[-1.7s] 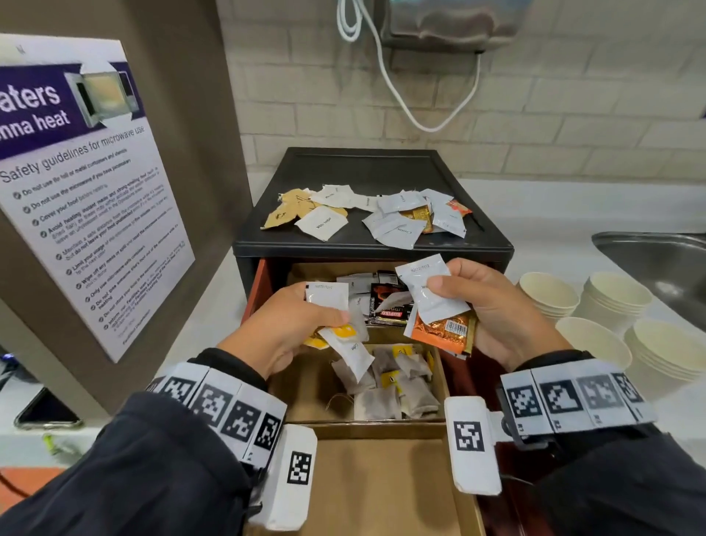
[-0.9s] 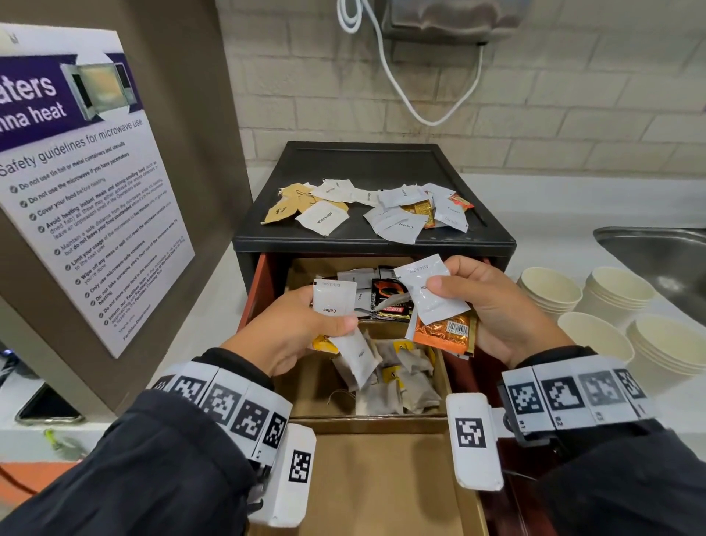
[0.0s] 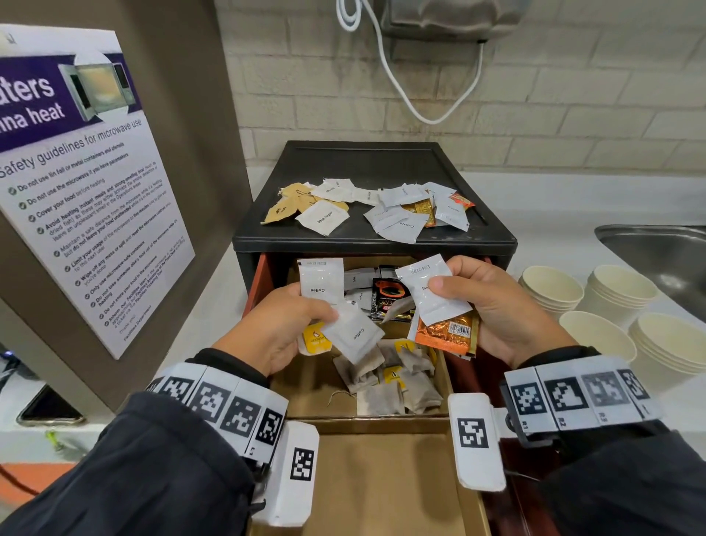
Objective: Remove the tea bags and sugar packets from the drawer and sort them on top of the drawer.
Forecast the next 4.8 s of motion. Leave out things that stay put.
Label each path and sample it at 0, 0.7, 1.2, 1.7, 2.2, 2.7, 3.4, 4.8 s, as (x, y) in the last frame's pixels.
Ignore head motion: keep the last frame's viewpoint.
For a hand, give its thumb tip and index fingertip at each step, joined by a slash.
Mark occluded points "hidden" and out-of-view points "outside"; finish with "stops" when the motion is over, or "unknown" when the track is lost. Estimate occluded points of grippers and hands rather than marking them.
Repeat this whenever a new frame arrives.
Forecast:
bunch of white and orange sachets: (439, 307) (440, 306) (441, 305) (440, 307) (441, 305) (437, 309) (412, 304) (410, 276)
white coffee sachet: (321, 280) (314, 284) (359, 371) (353, 340) (347, 309) (366, 294) hidden hidden
tea bag with yellow tag: (316, 339) (320, 394) stops
left hand: (336, 318)/(337, 289) (343, 307)/(329, 301) (343, 408)/(334, 387) (361, 437)/(357, 379) (356, 304)/(344, 311) (398, 315)/(386, 267) (402, 303)/(406, 285) (383, 312)/(386, 292)
right hand: (426, 282)/(435, 280) (428, 281)/(437, 281) (429, 281)/(441, 282) (427, 281)/(438, 282) (428, 279)/(439, 280) (421, 283)/(433, 284) (411, 275)/(419, 277) (416, 267)/(414, 263)

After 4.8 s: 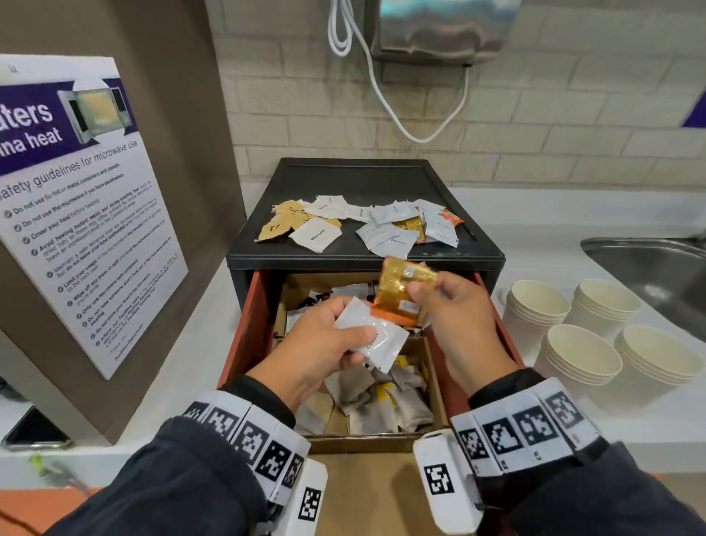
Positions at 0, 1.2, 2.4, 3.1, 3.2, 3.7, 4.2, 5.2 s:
bunch of white and orange sachets: (402, 293) (392, 330) (428, 211) (419, 207) (418, 210) (423, 223) stops
small glossy white sachet: (372, 334) (358, 315) hidden hidden hidden hidden hidden hidden
stack of tea bags: (375, 398) (375, 398) (375, 398) (375, 398) (375, 398) (375, 398) (375, 398) (351, 349)
cardboard tray of coffee sachets: (336, 296) (336, 296) (336, 296) (336, 296) (336, 296) (336, 296) (361, 306) (384, 306)
shallow cardboard tray: (353, 392) (353, 392) (357, 387) (357, 388) (358, 388) (350, 390) (366, 381) (396, 382)
wide cardboard tray: (363, 496) (363, 496) (363, 496) (363, 496) (363, 496) (363, 496) (372, 504) (416, 508)
left hand: (375, 328)/(379, 308) (355, 308)/(355, 298) (343, 317)/(339, 302) (336, 319)/(331, 307) (332, 318)/(327, 307) (325, 307)/(305, 314) (332, 320)/(316, 321) (351, 341)/(355, 331)
right hand: (407, 284)/(405, 280) (398, 308)/(378, 299) (365, 233)/(410, 204) (397, 212)/(435, 184) (402, 221)/(425, 189) (366, 404)/(370, 360) (380, 382)/(383, 335) (369, 347)/(364, 355)

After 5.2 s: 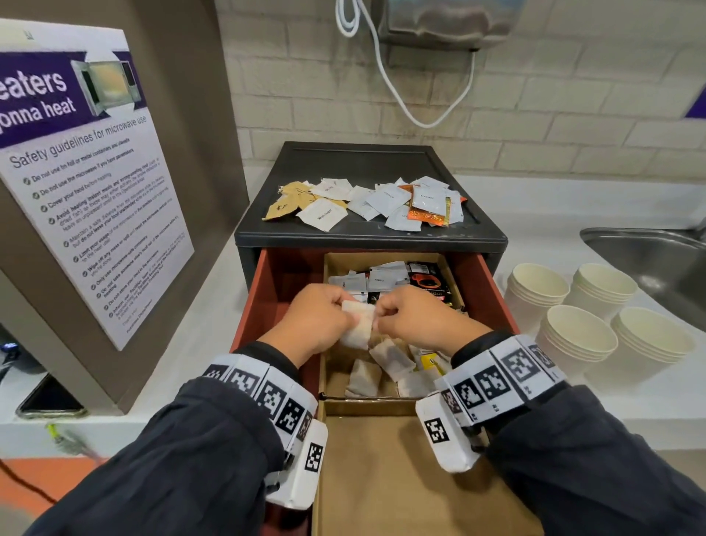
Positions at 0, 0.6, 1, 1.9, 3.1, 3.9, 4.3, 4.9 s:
stack of tea bags: (357, 324) (351, 313) (352, 325) (353, 314) (362, 314) (353, 309) (338, 295) (363, 305)
left hand: (356, 318)/(361, 308) (335, 308)/(353, 291) (337, 316)/(357, 298) (343, 305)/(355, 293) (359, 306)/(361, 279) (342, 302)/(352, 285) (322, 286)/(321, 265) (366, 288)/(370, 286)
right hand: (375, 324)/(369, 331) (366, 368)/(370, 360) (373, 340)/(367, 333) (388, 359)/(385, 341) (370, 299)/(363, 302) (411, 378)/(418, 383) (380, 323)/(369, 316) (368, 294)/(372, 302)

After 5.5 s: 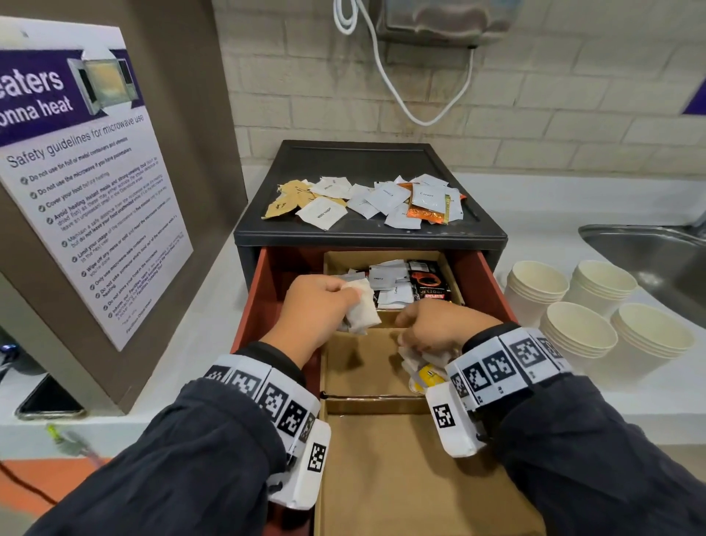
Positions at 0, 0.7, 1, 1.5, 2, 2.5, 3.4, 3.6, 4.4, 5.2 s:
stack of tea bags: (360, 306) (359, 307) (355, 310) (351, 329) (347, 298) (347, 297) (351, 301) (354, 305) (368, 320) (345, 293)
left hand: (355, 290)/(361, 298) (353, 284)/(362, 292) (351, 290)/(357, 296) (346, 306)/(344, 306) (337, 280)/(336, 276) (336, 279)/(336, 272) (336, 287)/(340, 275) (344, 285)/(347, 279) (362, 294)/(368, 296) (332, 279)/(339, 273)
right hand: (406, 341)/(401, 332) (397, 357)/(395, 328) (399, 396)/(400, 377) (398, 367)/(388, 328) (384, 347)/(384, 351) (380, 369)/(380, 373) (404, 357)/(402, 360) (404, 338)/(397, 346) (364, 302)/(373, 306) (353, 346)/(347, 342)

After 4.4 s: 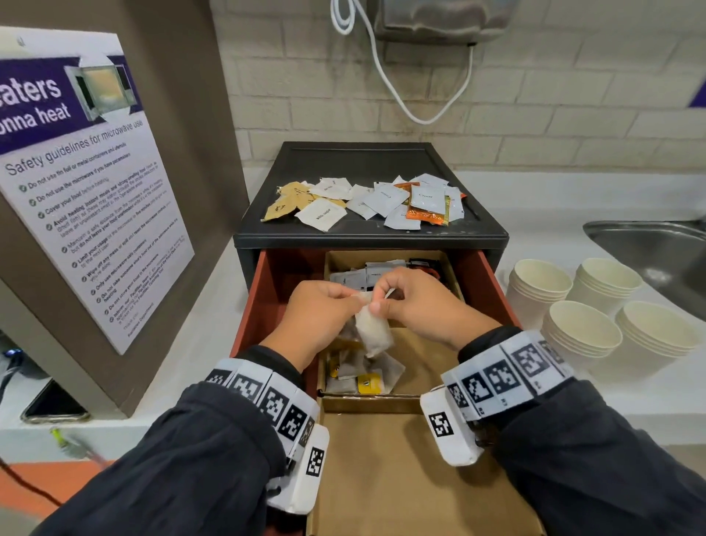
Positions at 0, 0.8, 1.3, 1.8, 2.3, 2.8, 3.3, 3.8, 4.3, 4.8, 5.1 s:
stack of tea bags: (367, 322) (344, 294) (338, 297) (353, 312) (360, 320) (349, 298) (347, 297) (350, 305) (372, 315) (373, 325) (365, 415)
left hand: (361, 295)/(368, 297) (332, 281)/(338, 275) (327, 279)/(335, 276) (355, 285)/(364, 289) (361, 302)/(362, 301) (343, 282)/(348, 281) (340, 279)/(346, 279) (344, 287)/(349, 285) (364, 301)/(372, 294) (343, 296)/(348, 293) (335, 339)/(334, 335)
right hand: (364, 304)/(372, 308) (353, 347)/(348, 344) (373, 302)/(371, 295) (353, 290)/(355, 291) (373, 299)/(365, 293) (370, 380)/(375, 381) (381, 338)/(360, 348) (372, 309)/(370, 309) (367, 299)/(367, 291) (373, 305)/(359, 295) (356, 391)/(348, 393)

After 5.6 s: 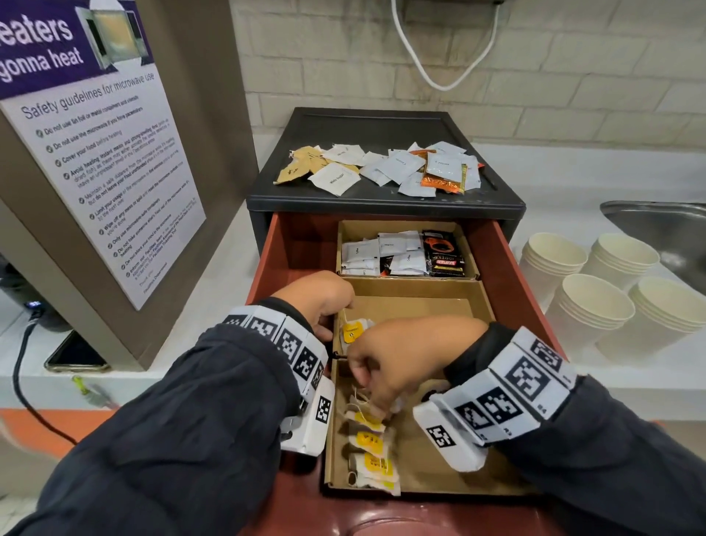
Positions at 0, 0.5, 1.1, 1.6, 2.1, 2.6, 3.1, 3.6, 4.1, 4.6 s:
stack of tea bags: (370, 440) (370, 434) (364, 437) (353, 436) (354, 432) stops
right hand: (370, 411)/(365, 387) (397, 404)/(395, 401) (386, 407)/(356, 419) (396, 442)/(360, 458) unknown

